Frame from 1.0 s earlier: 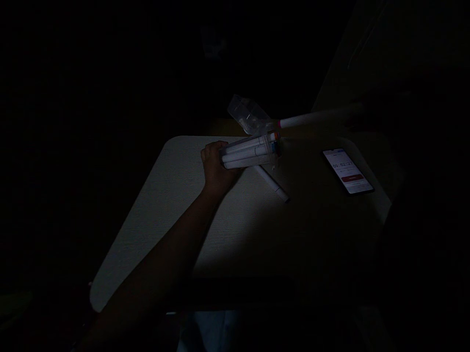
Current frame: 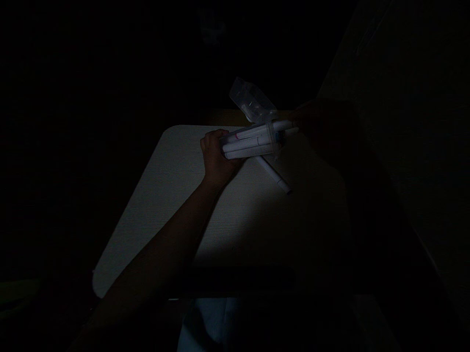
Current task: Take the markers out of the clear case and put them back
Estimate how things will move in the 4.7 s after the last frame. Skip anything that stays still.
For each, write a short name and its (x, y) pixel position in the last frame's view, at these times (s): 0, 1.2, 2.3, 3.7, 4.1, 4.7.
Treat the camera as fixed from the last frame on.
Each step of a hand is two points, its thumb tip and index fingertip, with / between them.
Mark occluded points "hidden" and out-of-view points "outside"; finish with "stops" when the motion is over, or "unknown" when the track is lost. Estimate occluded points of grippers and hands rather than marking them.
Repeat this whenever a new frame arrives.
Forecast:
white marker with purple ends: (273, 173) (273, 173) (273, 173) hidden hidden (267, 121)
right hand: (291, 119)/(276, 120) (279, 140)/(261, 133) (279, 147)/(275, 133) unknown

